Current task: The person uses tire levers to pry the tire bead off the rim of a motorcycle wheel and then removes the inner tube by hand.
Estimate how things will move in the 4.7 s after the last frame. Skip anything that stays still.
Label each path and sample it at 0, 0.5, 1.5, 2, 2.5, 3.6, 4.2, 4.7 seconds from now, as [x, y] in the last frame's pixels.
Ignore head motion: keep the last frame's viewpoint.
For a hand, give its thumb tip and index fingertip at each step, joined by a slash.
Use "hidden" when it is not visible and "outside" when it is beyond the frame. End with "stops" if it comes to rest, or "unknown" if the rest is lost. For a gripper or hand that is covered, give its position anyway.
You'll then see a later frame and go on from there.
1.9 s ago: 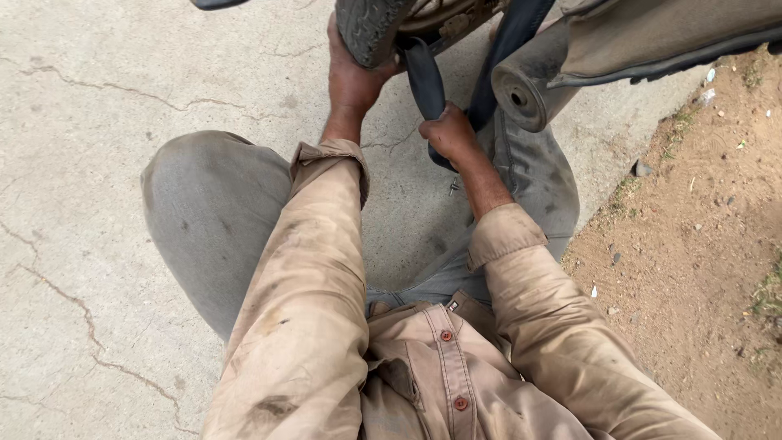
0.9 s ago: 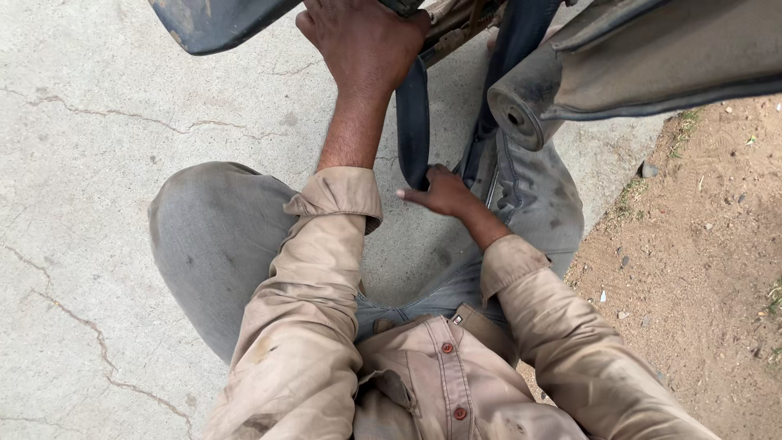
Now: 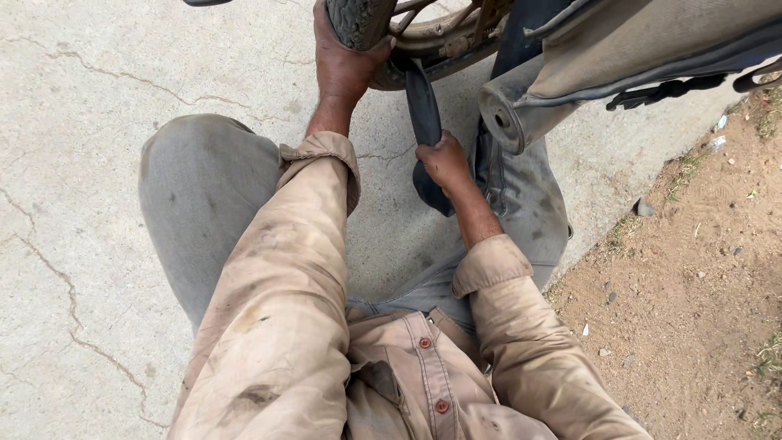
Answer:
black rubber inner tube: [424, 110] [409, 128] [430, 99] [436, 91] [440, 94] [418, 110] [446, 152] [408, 154]
motorcycle wheel with black tire: [403, 31] [414, 23] [431, 11] [426, 9] [436, 1] [419, 26] [427, 49] [451, 56]
right hand: [419, 149]/[425, 143] [427, 117]/[406, 118] [424, 70]/[426, 60] [439, 55]/[429, 62] [443, 54]/[429, 63] [404, 110]/[408, 112] [434, 203]/[443, 203] [394, 210]/[407, 209]

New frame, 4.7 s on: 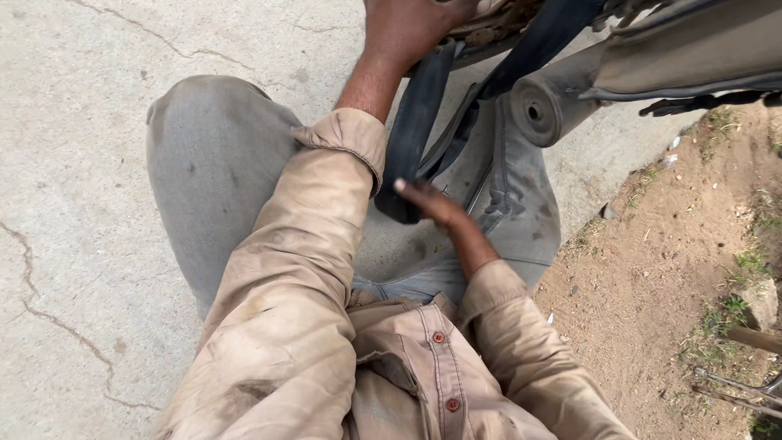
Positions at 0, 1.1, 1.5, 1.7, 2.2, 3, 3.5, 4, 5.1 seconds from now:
black rubber inner tube: [413, 128] [437, 144] [446, 186] [469, 167] [446, 145] [476, 85] [487, 94] [444, 100] [396, 70]
motorcycle wheel with black tire: [477, 24] [448, 44] [439, 49] [439, 42] [464, 50] [513, 65] stops
right hand: [397, 185]/[405, 187] [415, 184]/[420, 170] [480, 123]/[485, 122] [519, 104]/[510, 102] [488, 123]/[438, 124] [434, 121]/[422, 132] [514, 80]/[487, 76] [506, 49]/[480, 46] [516, 32]/[492, 36]

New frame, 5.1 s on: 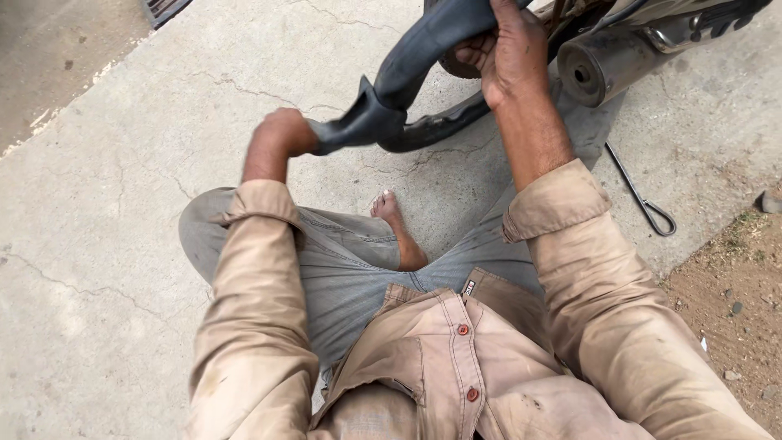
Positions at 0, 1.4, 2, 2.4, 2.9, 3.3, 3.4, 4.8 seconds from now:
black rubber inner tube: [403, 73] [430, 104] [430, 107] [443, 106] [443, 108] [444, 116] [444, 117] [449, 131]
left hand: [313, 137]/[298, 126] [407, 78]/[416, 83] [404, 78]/[419, 82] [433, 66]/[437, 78] [430, 76]/[436, 81] [432, 84]/[436, 89] [432, 85]/[438, 91] [443, 103]/[444, 100]
right hand: outside/[482, 7] [432, 50]/[449, 92] [444, 53]/[450, 95] [468, 91]/[443, 99] [460, 93]/[450, 98] [464, 105]/[466, 107] [465, 107]/[465, 107] [469, 114]/[462, 117]

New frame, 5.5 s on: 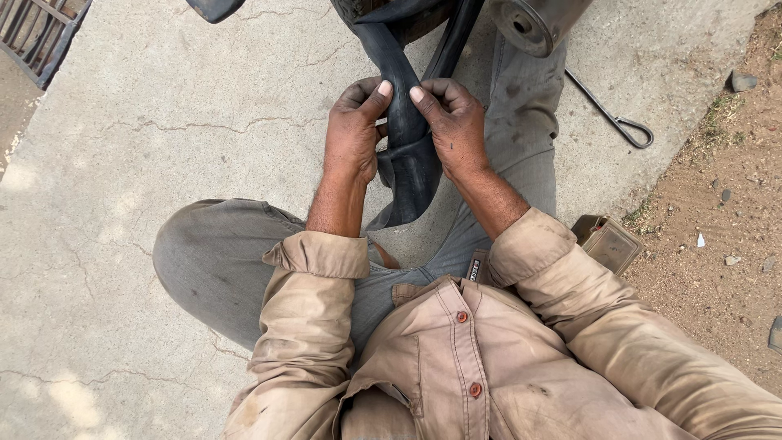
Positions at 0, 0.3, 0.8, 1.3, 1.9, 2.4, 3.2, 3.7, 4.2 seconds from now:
left hand: [386, 84]/[391, 83] [387, 85]/[390, 83] [391, 85]/[392, 83] [389, 82]/[392, 81] [387, 81]/[391, 82] [389, 79]/[393, 81] [376, 73]/[381, 78] [372, 79]/[377, 84] [370, 72]/[375, 80]
right hand: [415, 93]/[416, 91] [415, 93]/[412, 94] [412, 92]/[409, 96] [419, 87]/[415, 93] [427, 83]/[422, 89] [427, 82]/[424, 87] [413, 77]/[408, 85] [601, 67]/[579, 47] unknown

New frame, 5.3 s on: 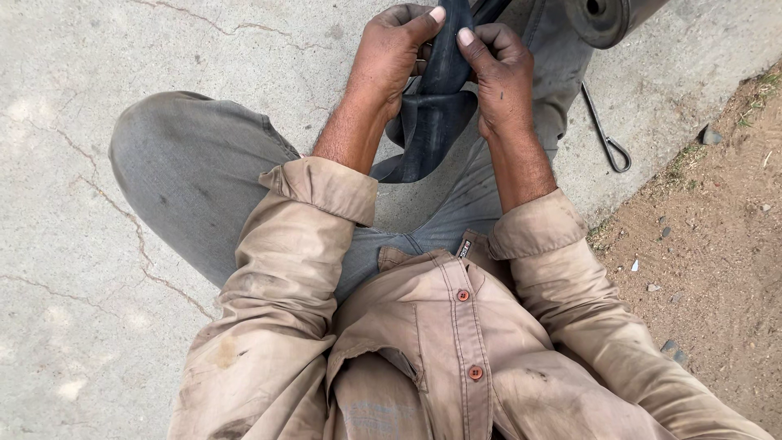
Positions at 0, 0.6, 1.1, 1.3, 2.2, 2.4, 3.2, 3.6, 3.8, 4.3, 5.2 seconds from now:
black rubber inner tube: [446, 67] [449, 60] [453, 62] [457, 61] [463, 67] [466, 65] [464, 66] stops
left hand: [438, 17]/[440, 26] [440, 17]/[442, 19] [446, 24]/[444, 16] [449, 25]/[449, 19] [462, 28]/[460, 21] [464, 29]/[461, 22] [461, 31]/[460, 24] [459, 28]/[458, 22] [457, 28]/[456, 21] stops
right hand: [463, 35]/[464, 44] [470, 33]/[468, 42] [480, 39]/[471, 42] [484, 41]/[475, 42] [492, 43]/[484, 43] [493, 43]/[485, 43] [494, 43]/[485, 44] [493, 44]/[483, 43] stops

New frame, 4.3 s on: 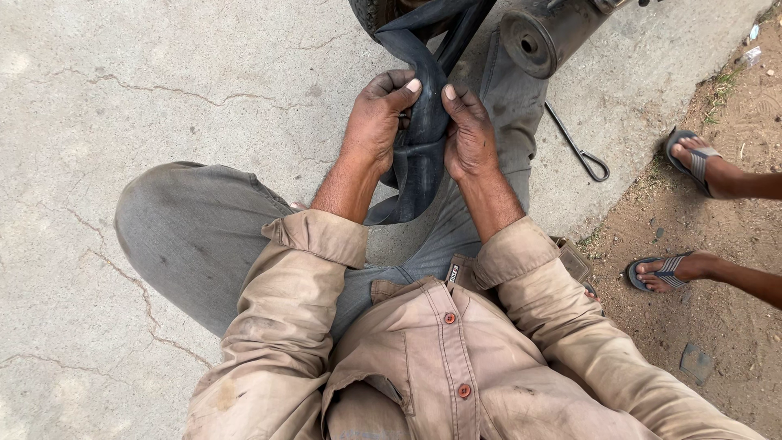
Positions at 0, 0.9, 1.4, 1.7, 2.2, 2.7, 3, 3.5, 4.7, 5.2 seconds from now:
black rubber inner tube: [428, 114] [426, 115] [405, 105] [410, 97] [402, 103] [343, 78] [337, 52] [386, 26] [380, 76] [354, 54]
left hand: [418, 83]/[417, 75] [416, 83]/[414, 75] [405, 72]/[400, 62] [410, 129]/[356, 122] [369, 157]/[355, 156] [188, 169]/[159, 167] [182, 128]/[154, 120] [373, 114]/[355, 80] unknown
right hand: [451, 90]/[444, 89] [450, 92]/[441, 91] [422, 98]/[414, 109] [428, 62]/[422, 86] [434, 35]/[434, 61] outside outside outside [396, 156]/[407, 156] [364, 86]/[366, 82]

